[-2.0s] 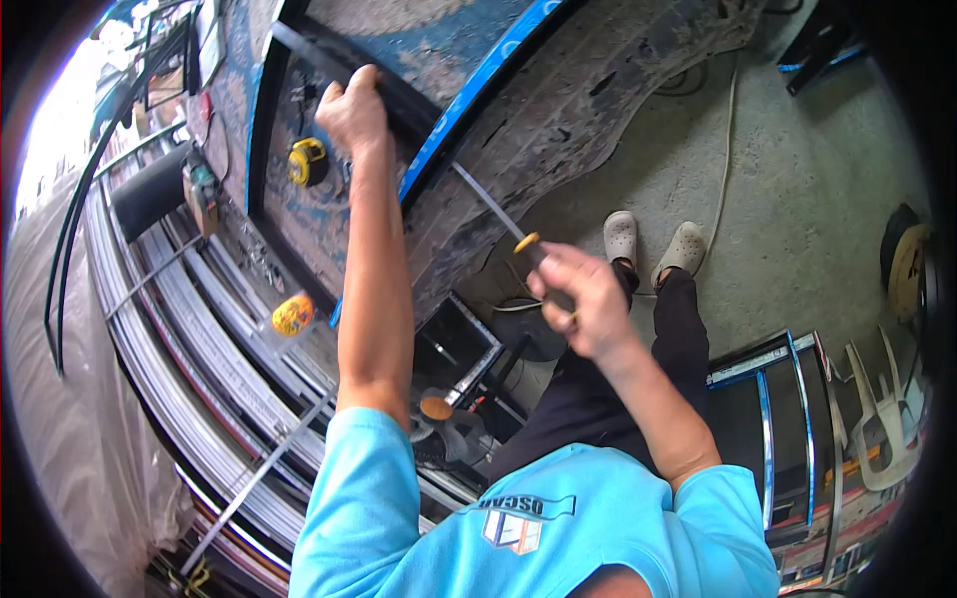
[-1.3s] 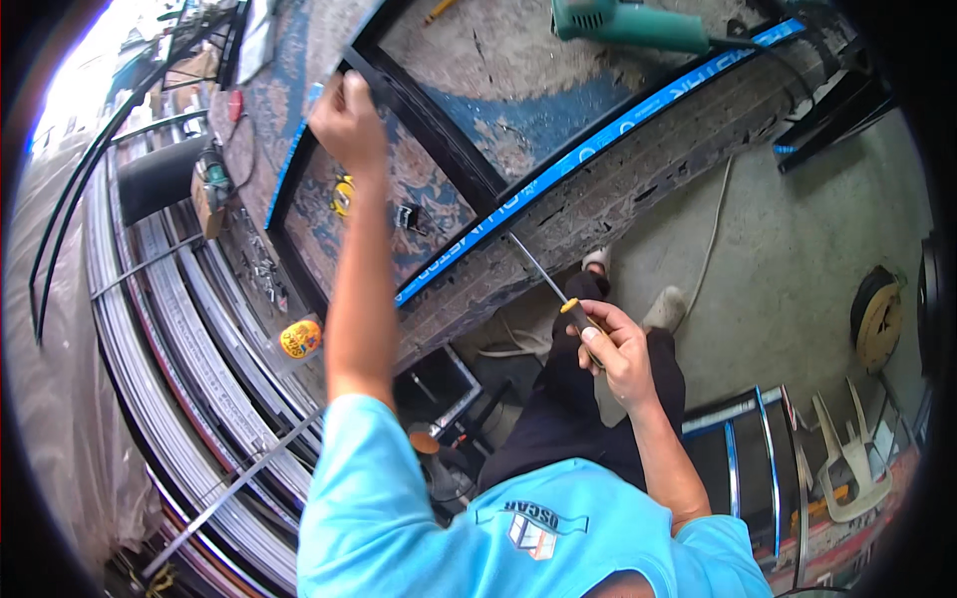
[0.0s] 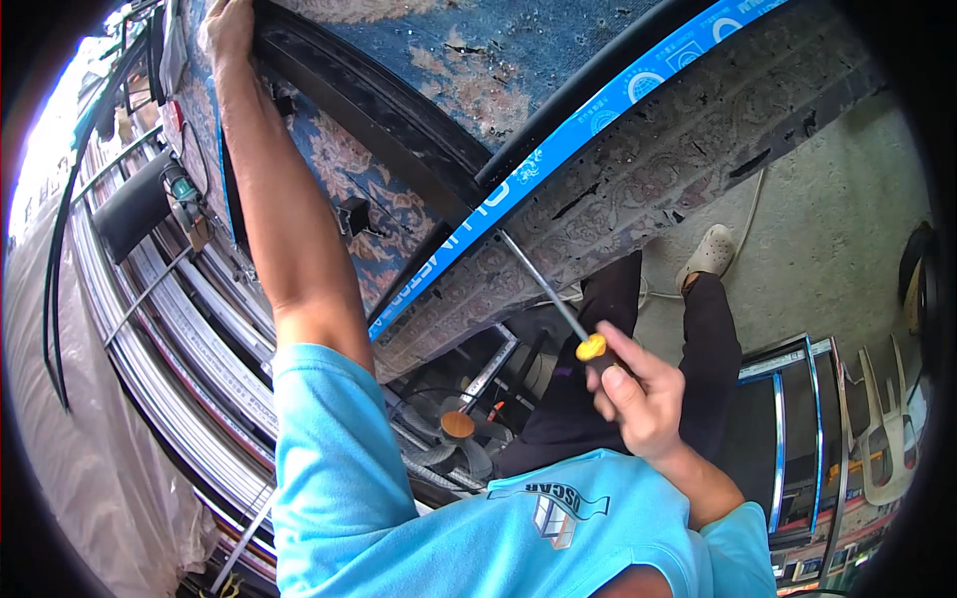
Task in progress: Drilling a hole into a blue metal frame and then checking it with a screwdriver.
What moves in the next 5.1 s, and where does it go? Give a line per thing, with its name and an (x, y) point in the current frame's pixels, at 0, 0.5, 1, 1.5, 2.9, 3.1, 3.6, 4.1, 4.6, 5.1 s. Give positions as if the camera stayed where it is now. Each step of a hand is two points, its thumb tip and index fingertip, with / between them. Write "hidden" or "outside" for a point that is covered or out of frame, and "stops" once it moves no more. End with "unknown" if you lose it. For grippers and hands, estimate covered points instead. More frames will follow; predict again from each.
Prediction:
screwdriver with black and yellow handle: (583, 336) (584, 335) (587, 322) (585, 342) (581, 337) (578, 340) (587, 322) (606, 329) (588, 325) (557, 334)
left hand: outside outside outside outside (242, 6)/(244, 12) (243, 6)/(244, 12) outside/(249, 7) outside/(249, 3) outside/(253, 5) (243, 7)/(245, 10)
right hand: (608, 373)/(607, 324) (599, 372)/(612, 329) (635, 357)/(605, 329) (613, 372)/(600, 320) (592, 392)/(605, 338) (592, 387)/(603, 337) (635, 356)/(605, 306) (625, 372)/(621, 329) (622, 352)/(597, 318) (579, 372)/(580, 335)

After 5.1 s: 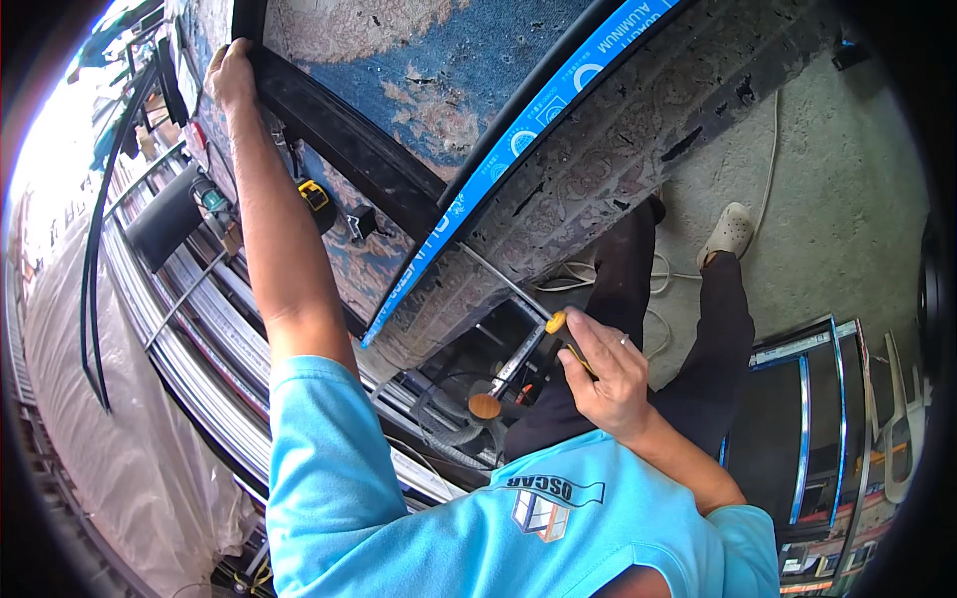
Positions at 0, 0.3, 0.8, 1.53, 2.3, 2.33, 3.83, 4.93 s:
screwdriver with black and yellow handle: (549, 317) (542, 336) (548, 328) (544, 331) (541, 336) (536, 339) (544, 327) (539, 331)
right hand: (574, 353)/(568, 318) (580, 390)/(567, 347) (572, 369)/(570, 323) (569, 366)/(558, 324) (576, 375)/(555, 339) (571, 375)/(554, 338) (566, 361)/(563, 316) (572, 341)/(546, 327)

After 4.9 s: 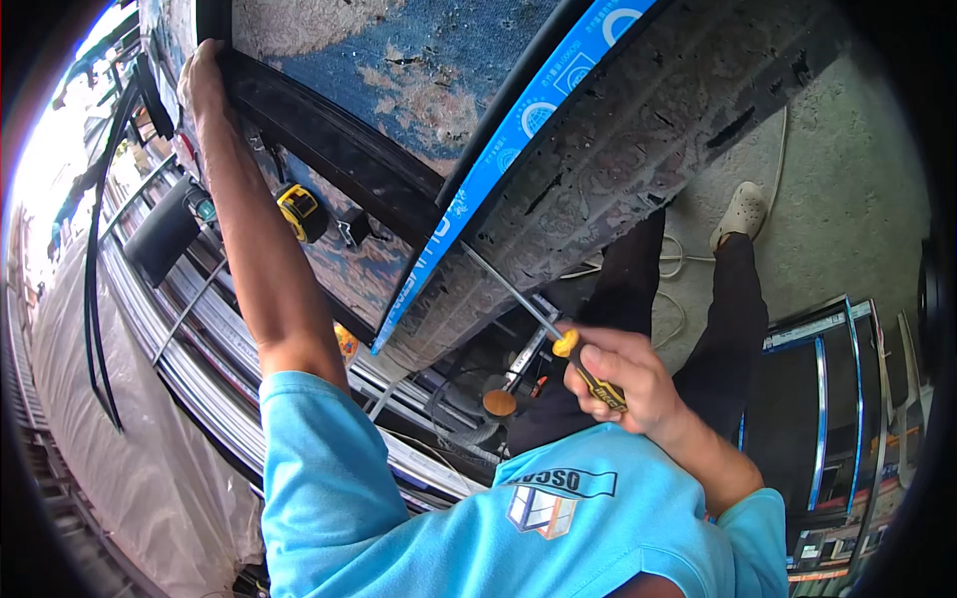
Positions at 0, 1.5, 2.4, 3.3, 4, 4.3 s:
screwdriver with black and yellow handle: (558, 335) (572, 344) (558, 334) (557, 332) (574, 318) (564, 322)
right hand: (594, 345)/(565, 329) (594, 394)/(591, 345) (583, 372)/(573, 329) (585, 365)/(578, 326) (591, 357)/(592, 313) (601, 335)/(565, 317)

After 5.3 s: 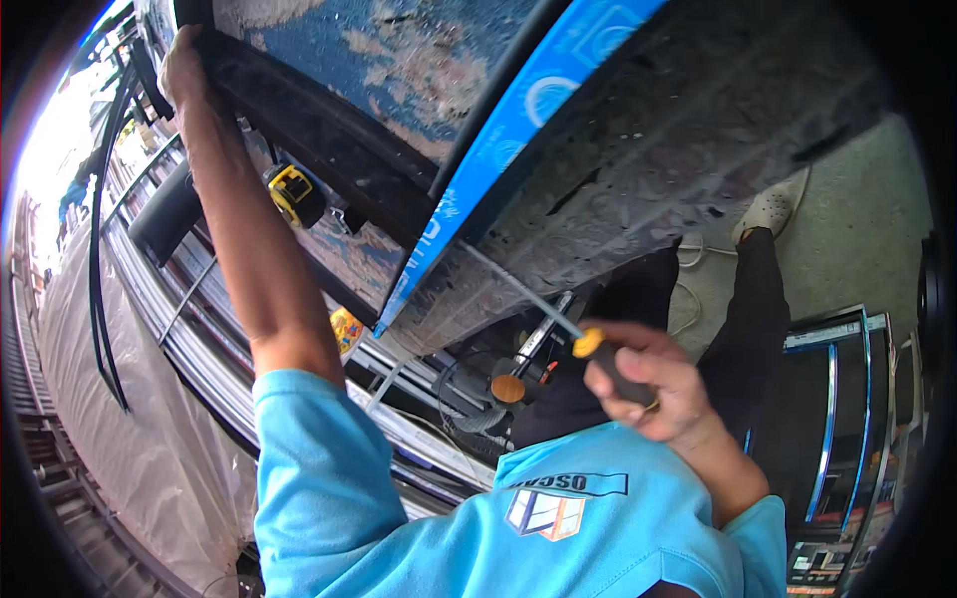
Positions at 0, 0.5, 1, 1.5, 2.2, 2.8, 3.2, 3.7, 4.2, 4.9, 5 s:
screwdriver with black and yellow handle: (579, 333) (575, 346) (572, 339) (563, 323) (567, 331) (564, 345) (556, 333) (562, 337) (564, 322) (554, 348) (543, 355)
left hand: (199, 27)/(210, 32) (201, 27)/(214, 31) (196, 28)/(208, 36) (196, 23)/(212, 26) (182, 37)/(190, 34) (192, 35)/(203, 39) (195, 26)/(204, 33) (192, 30)/(204, 32) (187, 43)/(197, 25) (193, 35)/(207, 40) (188, 49)/(200, 53)
right hand: (623, 359)/(579, 339) (600, 388)/(601, 330) (612, 382)/(604, 331) (613, 332)/(569, 325) (615, 347)/(574, 320) (586, 387)/(584, 336) (609, 351)/(558, 333) (593, 375)/(586, 329) (618, 375)/(597, 335) (571, 392)/(573, 338) (578, 391)/(573, 338)

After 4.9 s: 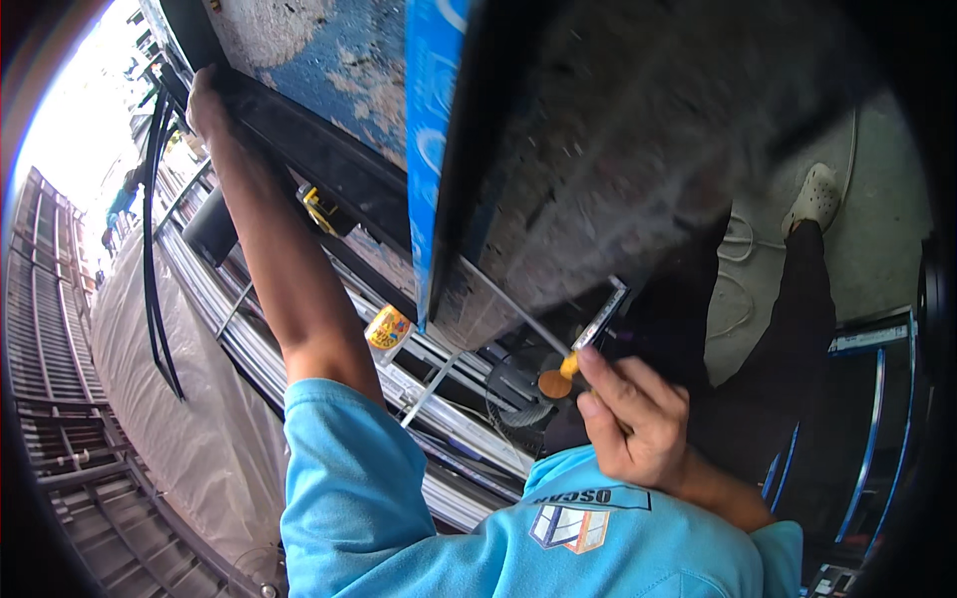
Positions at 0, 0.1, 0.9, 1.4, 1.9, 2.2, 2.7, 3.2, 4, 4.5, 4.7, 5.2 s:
screwdriver with black and yellow handle: (565, 354) (555, 361) (595, 356) (613, 329) (619, 342) (654, 323) (641, 341) (655, 314) (666, 324) (690, 353) (652, 363) (606, 346)
left hand: (210, 64)/(226, 66) (207, 77)/(221, 79) (219, 66)/(231, 65) (221, 61)/(229, 59) (213, 54)/(223, 50) (212, 52)/(224, 47) (219, 51)/(220, 53) (214, 57)/(219, 54) (205, 91)/(205, 91) (310, 130)/(313, 109) (311, 123)/(317, 106) (206, 103)/(200, 104)
right hand: (584, 399)/(581, 346) (590, 398)/(583, 346) (613, 400)/(607, 358) (662, 343)/(617, 325) (651, 387)/(635, 347) (686, 364)/(659, 315) (668, 391)/(653, 357) (699, 336)/(652, 315) (691, 400)/(693, 344) (727, 411)/(730, 365) (690, 413)/(684, 377) (638, 393)/(627, 354)

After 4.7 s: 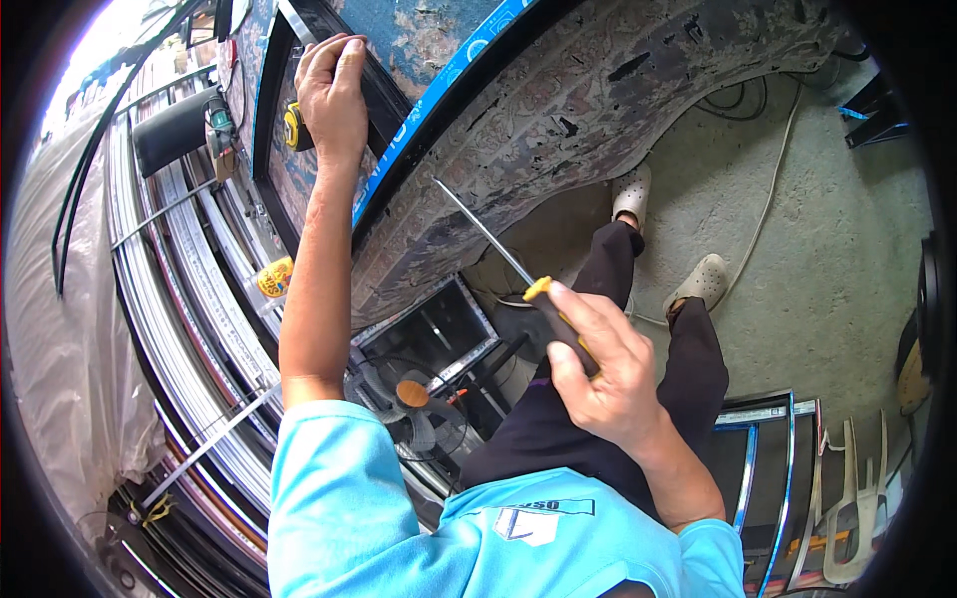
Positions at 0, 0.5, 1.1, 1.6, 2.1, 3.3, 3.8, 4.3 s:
screwdriver with black and yellow handle: (531, 281) (494, 260) (491, 279) (494, 277) (500, 292) (513, 272) (501, 276) (512, 275)
left hand: (355, 43)/(361, 39) outside outside outside outside outside outside outside
right hand: (561, 345)/(558, 289) (513, 317)/(512, 261) (512, 347)/(508, 290) (505, 333)/(502, 285) (512, 332)/(517, 287) (530, 326)/(539, 283) (515, 331)/(509, 280) (553, 301)/(526, 280)

